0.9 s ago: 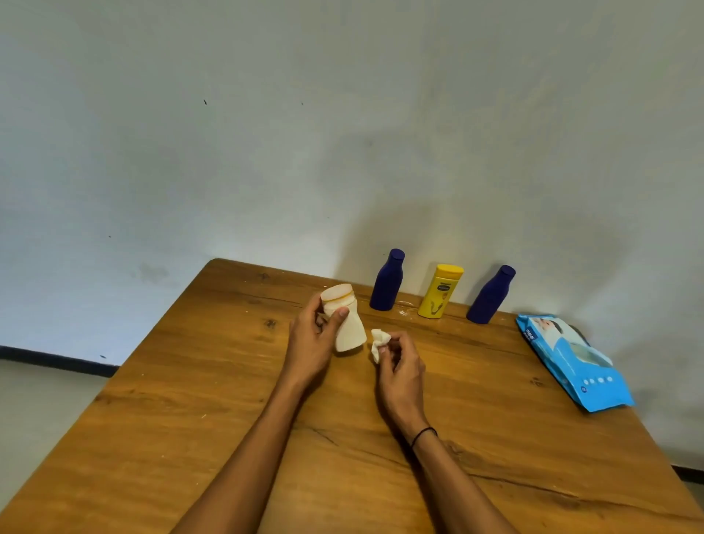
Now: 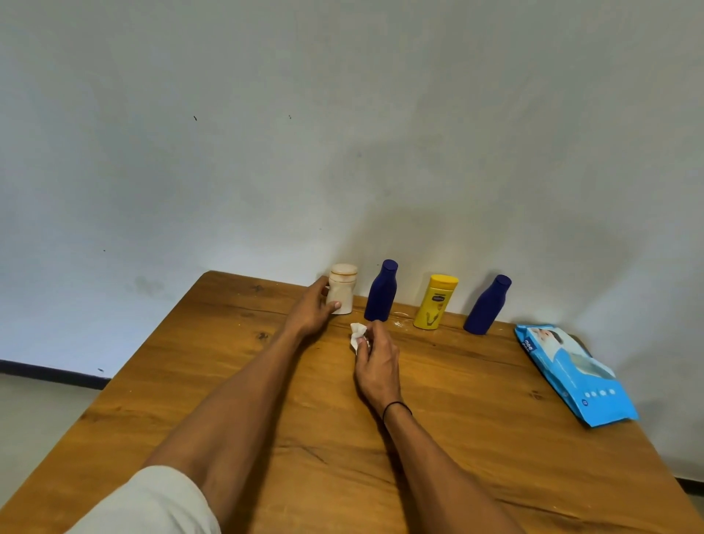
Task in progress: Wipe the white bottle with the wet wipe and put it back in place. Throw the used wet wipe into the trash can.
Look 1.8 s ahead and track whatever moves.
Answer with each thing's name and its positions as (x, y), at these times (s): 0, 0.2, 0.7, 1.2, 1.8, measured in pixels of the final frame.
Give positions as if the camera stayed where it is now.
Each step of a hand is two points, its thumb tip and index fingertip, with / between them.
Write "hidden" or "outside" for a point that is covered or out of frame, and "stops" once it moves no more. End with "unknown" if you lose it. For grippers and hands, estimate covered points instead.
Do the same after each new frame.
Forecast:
crumpled white wet wipe: (357, 336) (359, 335) (326, 362) outside outside
left hand: (341, 303)/(333, 280) (341, 309)/(331, 283) (327, 359)/(326, 347) outside outside
right hand: (362, 337)/(361, 331) (363, 337)/(362, 332) (332, 361)/(331, 358) outside outside

